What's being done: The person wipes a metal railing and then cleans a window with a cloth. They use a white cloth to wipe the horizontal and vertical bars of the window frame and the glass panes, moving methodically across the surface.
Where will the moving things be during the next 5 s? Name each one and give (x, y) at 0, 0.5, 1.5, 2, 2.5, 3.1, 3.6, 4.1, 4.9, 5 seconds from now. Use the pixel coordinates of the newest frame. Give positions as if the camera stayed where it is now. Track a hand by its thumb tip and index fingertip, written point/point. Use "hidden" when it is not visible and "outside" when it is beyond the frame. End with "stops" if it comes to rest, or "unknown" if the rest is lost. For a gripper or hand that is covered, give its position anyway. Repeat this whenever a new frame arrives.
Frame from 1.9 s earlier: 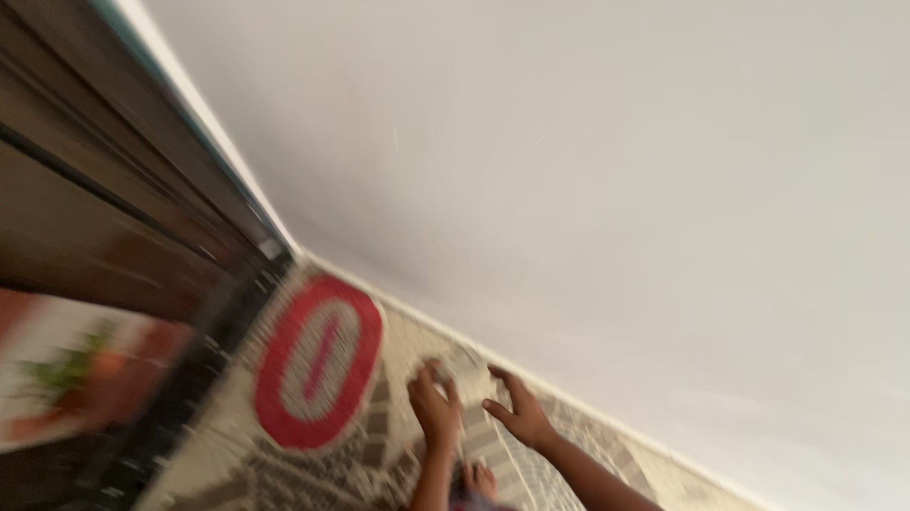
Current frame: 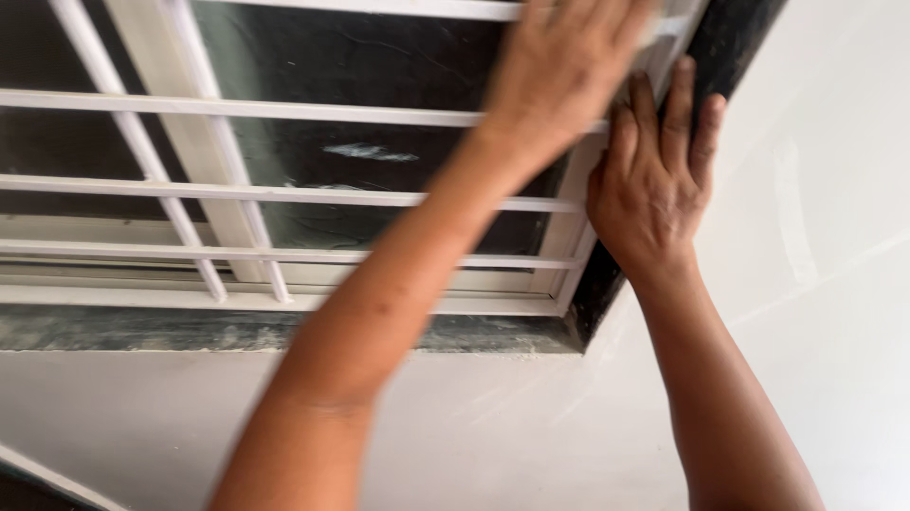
off-white cleaning cloth: hidden hidden hidden hidden hidden outside outside outside (379, 5) (339, 3)
right hand: (627, 142)/(629, 107) (618, 122)/(620, 71) (678, 93)/outside (651, 81)/(653, 23) (669, 60)/(666, 51) (714, 25)/(702, 59) (765, 27)/(734, 50) (698, 63)/(681, 69) (273, 102)/(310, 4) (238, 112)/(256, 35)

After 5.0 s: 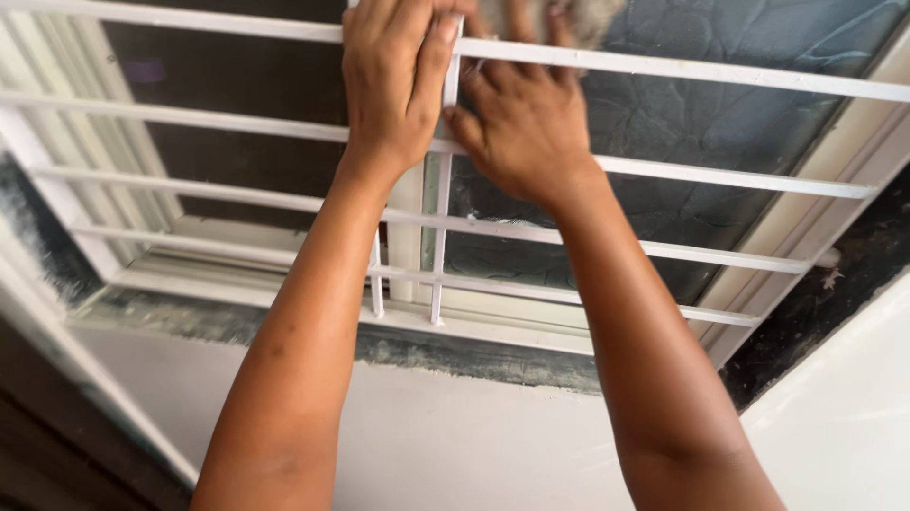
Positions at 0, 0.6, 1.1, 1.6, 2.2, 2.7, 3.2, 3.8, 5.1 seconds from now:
off-white cleaning cloth: (562, 20) (798, 73) (790, 117) (801, 158) (503, 186) (618, 192) (664, 196) (403, 201) (420, 143)
left hand: (447, 19)/(457, 17) (455, 43)/(453, 28) (471, 103)/(472, 49) (523, 161)/(540, 106) (444, 151)/(441, 95) (472, 166)/(438, 89) (468, 167)/(430, 95) (391, 297)/(390, 291) (428, 283)/(416, 258)
right hand: (449, 112)/(465, 46) (707, 154)/(806, 66) (689, 188)/(785, 125) (768, 230)/(787, 186) (444, 239)/(450, 188) (552, 244)/(575, 195) (616, 216)/(617, 195) (452, 236)/(436, 170) (438, 265)/(440, 170)

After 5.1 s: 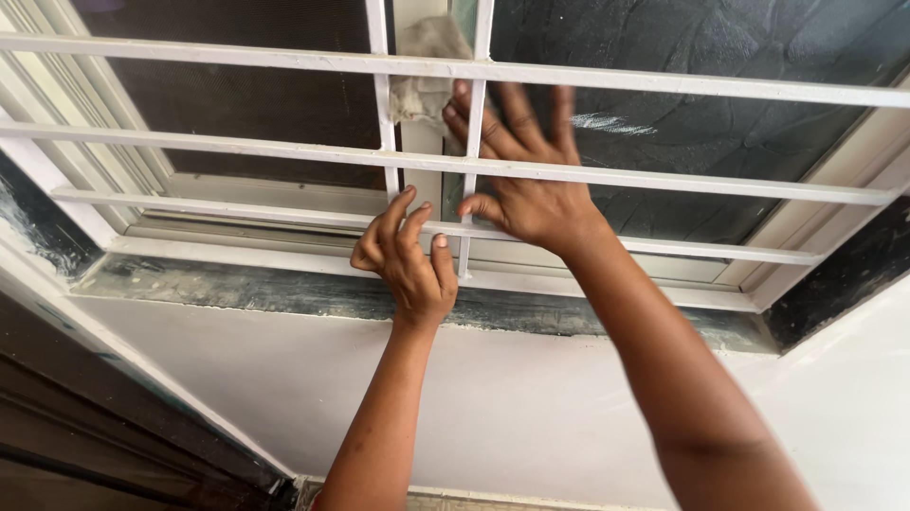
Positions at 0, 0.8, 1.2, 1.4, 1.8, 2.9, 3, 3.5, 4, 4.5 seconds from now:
off-white cleaning cloth: (429, 78) (510, 215) (519, 231) (475, 227) (610, 251) (758, 272) (760, 263) (624, 267) (569, 313) (600, 270)
left hand: (442, 234)/(429, 208) (504, 266)/(506, 260) (502, 265)/(508, 266) (477, 271)/(487, 279) (463, 277)/(482, 280) (478, 271)/(491, 271) (475, 270)/(491, 270) (442, 283)/(442, 285) (560, 328)/(574, 288) (616, 303)/(624, 280)
right hand: (452, 216)/(452, 110) (541, 261)/(540, 230) (552, 295)/(530, 259) (502, 285)/(484, 254) (616, 290)/(628, 273) (771, 278)/(774, 273) (754, 288)/(762, 279) (623, 279)/(622, 288) (569, 344)/(564, 342) (650, 287)/(638, 272)

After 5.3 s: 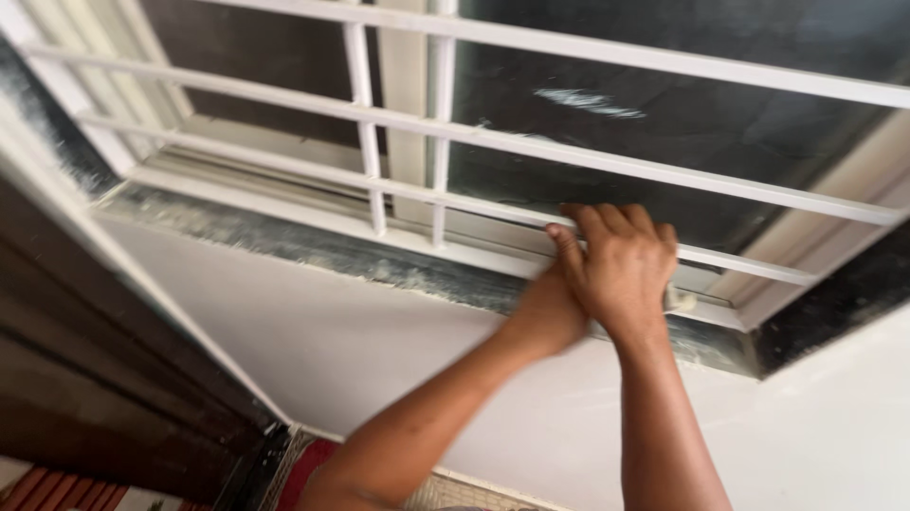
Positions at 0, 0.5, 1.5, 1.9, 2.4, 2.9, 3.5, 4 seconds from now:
off-white cleaning cloth: (677, 298) (586, 253) (384, 153) (392, 124) (402, 148) hidden hidden outside
left hand: (592, 292)/(596, 281) (632, 319)/(632, 299) (380, 178)/(390, 155) (381, 160)/(406, 154) (389, 171)/(408, 164) (281, 39)/(298, 57) (322, 84)/(365, 77) (208, 19)/outside
right hand: (549, 225)/(570, 209) (560, 216)/(552, 194) (584, 173)/(594, 173) (393, 143)/(391, 99) (382, 111)/(398, 112) (382, 112)/(398, 106) (393, 99)/(403, 90) (401, 124)/(404, 118)

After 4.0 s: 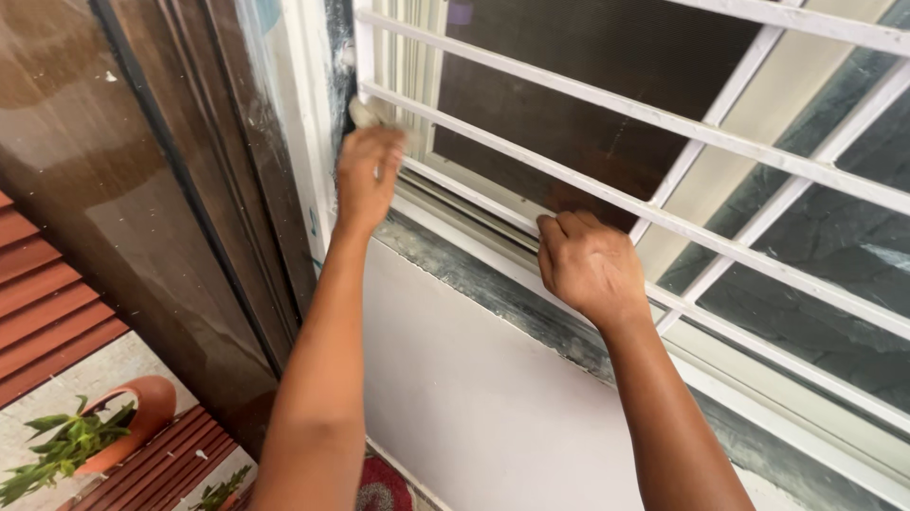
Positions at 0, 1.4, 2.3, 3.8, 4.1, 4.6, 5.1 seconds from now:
off-white cleaning cloth: (370, 116) (376, 100) (352, 104) (337, 48) (634, 32) (660, 85) (671, 92)
left hand: (388, 151)/(392, 137) (375, 132)/(386, 104) (365, 122)/(371, 103) (321, 57)/(306, 39) (618, 56)/(590, 12) (668, 98)/(646, 78) (657, 105)/(667, 67)
right hand: (547, 236)/(548, 231) (630, 182)/(643, 185) (649, 191)/(659, 200) (666, 204)/(676, 212) (678, 211)/(690, 205) (667, 174)/(666, 135) (627, 167)/(697, 83)

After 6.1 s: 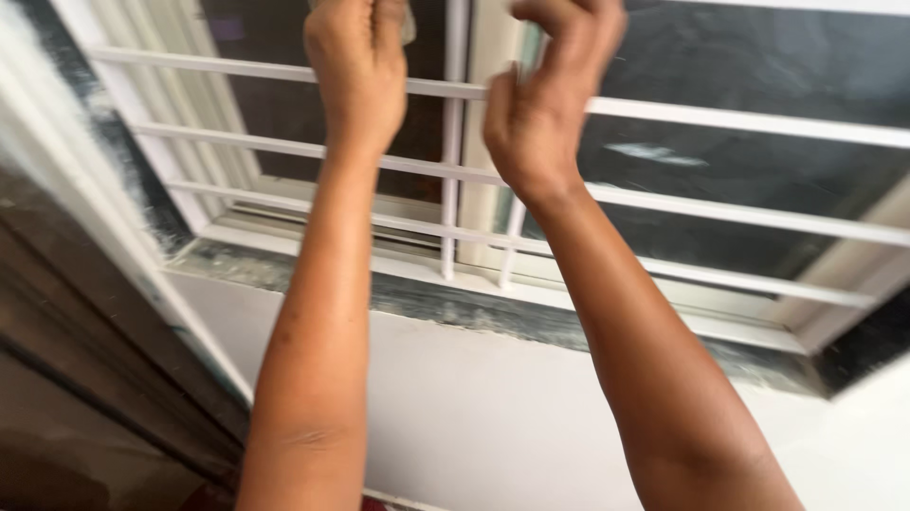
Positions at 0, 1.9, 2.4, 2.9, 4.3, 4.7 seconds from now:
off-white cleaning cloth: (398, 23) (491, 146) (719, 301) (470, 301) (560, 333) (557, 316)
left hand: outside/(393, 6) (495, 144)/(505, 117) (725, 343)/(713, 306) (481, 355)/(465, 340) (566, 328)/(561, 319) (554, 336)/(566, 326)

